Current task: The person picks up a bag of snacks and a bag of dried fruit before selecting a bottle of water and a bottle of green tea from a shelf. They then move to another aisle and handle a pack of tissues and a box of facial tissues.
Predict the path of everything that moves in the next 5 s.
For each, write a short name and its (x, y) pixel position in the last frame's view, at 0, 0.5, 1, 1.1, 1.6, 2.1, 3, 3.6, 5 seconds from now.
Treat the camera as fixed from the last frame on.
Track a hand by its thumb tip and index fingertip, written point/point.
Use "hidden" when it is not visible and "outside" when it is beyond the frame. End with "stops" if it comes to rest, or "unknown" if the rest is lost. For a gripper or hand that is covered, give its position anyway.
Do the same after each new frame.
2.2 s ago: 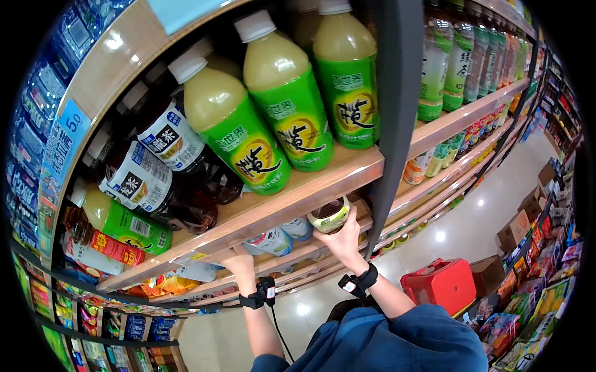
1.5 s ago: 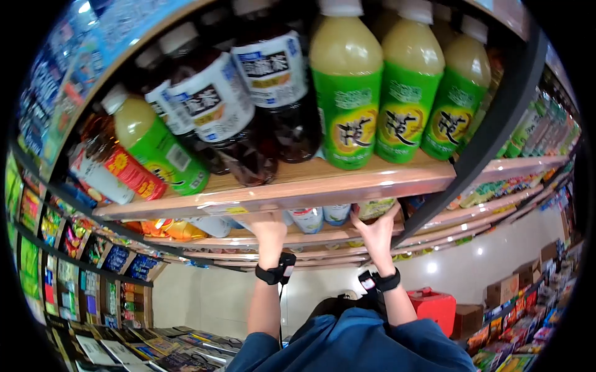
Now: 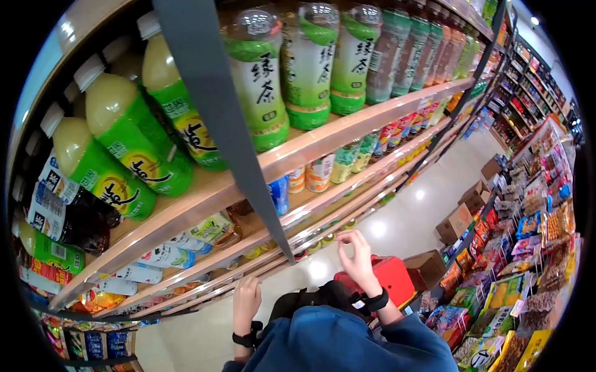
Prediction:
small brown drink bottle with white cap: (319, 173) (319, 173) (319, 174) (319, 174) (319, 176) (336, 172) (325, 155) (322, 162) (327, 168)
left hand: (256, 286)/(259, 284) (269, 268)/(271, 266) (224, 292)/(226, 289) (227, 287)/(229, 283) (303, 256)/(305, 254) (325, 225)/(318, 209) (277, 332)/(273, 330) (275, 285)/(269, 280) (335, 201)/(337, 189)
right hand: (341, 245)/(340, 239) (339, 238)/(340, 228) (323, 180)/(334, 158) (324, 166)/(342, 144) (318, 157)/(330, 131) (332, 174)/(342, 161) (306, 147)/(314, 127) (309, 158)/(329, 131) (319, 181)/(330, 153)

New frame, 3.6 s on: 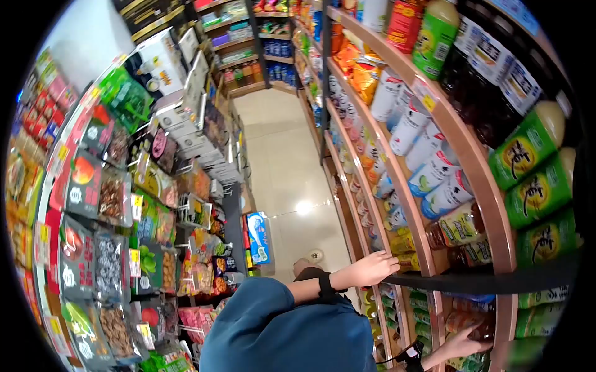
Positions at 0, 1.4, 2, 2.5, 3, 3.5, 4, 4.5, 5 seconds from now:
left hand: (383, 275)/(390, 270) (467, 345)/(476, 347) (491, 336)/(520, 324) (498, 314)/(514, 315) (497, 313)/(513, 313) (496, 311)/(515, 314) (499, 306)/(515, 312) (504, 311)/(514, 311) (505, 312)/(514, 312)
right hand: (484, 320)/(496, 335) (468, 328)/(482, 337) (493, 369)/(503, 366) unknown

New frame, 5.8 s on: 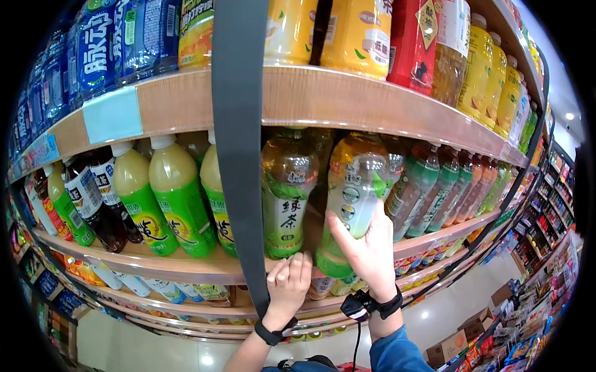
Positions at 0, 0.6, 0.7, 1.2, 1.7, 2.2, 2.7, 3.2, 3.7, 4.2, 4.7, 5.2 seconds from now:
large green tea bottle with green cap: (352, 200) (341, 195) (331, 191) (338, 195) (341, 268) (350, 282) (352, 207) (338, 198) (335, 184) (333, 190) stops
large green tea bottle with green cap: (394, 167) (394, 167) (394, 167) (394, 167) (394, 167) (394, 167) (394, 167) (394, 167) (394, 167) (394, 167) (373, 192) (375, 194)
left hand: (300, 264)/(304, 254) (298, 268)/(304, 253) (296, 269)/(304, 253) (296, 263)/(304, 251) (300, 266)/(304, 253) (296, 272)/(306, 252) (294, 274)/(305, 252) (298, 274)/(304, 251) (294, 275)/(307, 254) (293, 274)/(307, 255) (293, 273)/(306, 254) (301, 273)/(305, 251)
right hand: (328, 218)/(363, 190) (321, 208)/(362, 184) (317, 204)/(352, 185) (322, 219)/(346, 199) (330, 295)/(344, 266) (340, 312)/(349, 278) (337, 223)/(354, 203) (321, 211)/(338, 187) (314, 204)/(349, 173) (364, 229)/(379, 206) (354, 211)/(391, 182) (353, 207)/(384, 184)

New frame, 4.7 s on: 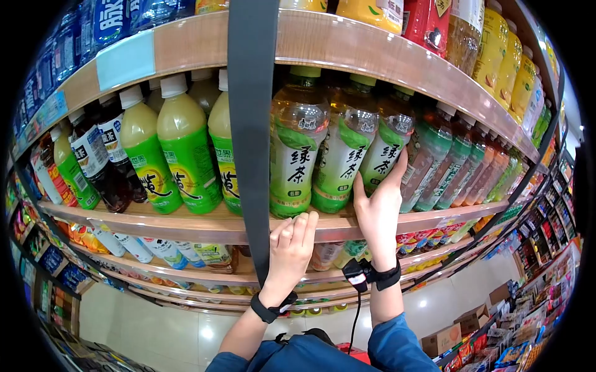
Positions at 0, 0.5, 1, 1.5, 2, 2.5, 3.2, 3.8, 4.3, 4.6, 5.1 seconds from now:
large green tea bottle with green cap: (386, 149) (387, 151) (391, 156) (397, 165) (399, 173) (391, 225) (398, 168) (395, 168) (384, 153) stops
right hand: (365, 174)/(403, 147) (364, 170)/(397, 149) (371, 163)/(399, 149) (387, 170)/(403, 153) (389, 187)/(398, 174) (379, 246)/(394, 219) (392, 169)/(397, 161) (392, 165)/(396, 158) (372, 156)/(394, 143) (368, 172)/(395, 149) (412, 195)/(439, 178)

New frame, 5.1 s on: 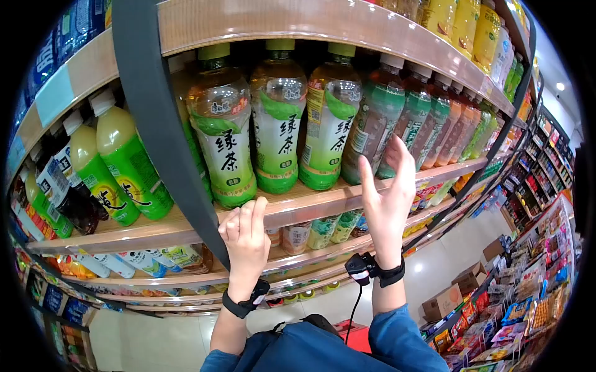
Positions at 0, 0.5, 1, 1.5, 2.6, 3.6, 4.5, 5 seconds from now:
teal-label tea bottle with white cap: (374, 121) (371, 116) (374, 117) (376, 123) (390, 144) (371, 116) stops
right hand: (367, 162)/(396, 139) (350, 152)/(385, 131) (353, 147)/(390, 123) (367, 138)/(401, 107) (375, 170)/(414, 134) (348, 137)/(392, 108) (378, 144)/(405, 128) (382, 144)/(395, 132)

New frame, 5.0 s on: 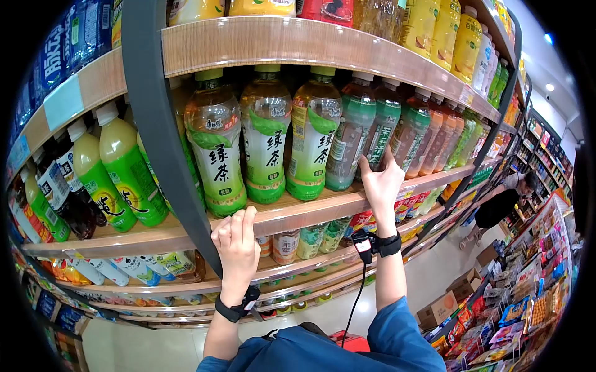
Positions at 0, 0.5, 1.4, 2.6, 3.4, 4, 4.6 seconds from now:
teal-label tea bottle with white cap: (381, 126) (377, 139) (392, 180) (375, 134) (378, 130) (382, 134) (382, 134)
right hand: (365, 156)/(378, 144) (378, 148)/(393, 135) (386, 209)/(408, 192) (376, 150)/(394, 144) (374, 157)/(387, 155) (380, 184)/(389, 185) (338, 213)/(351, 198)

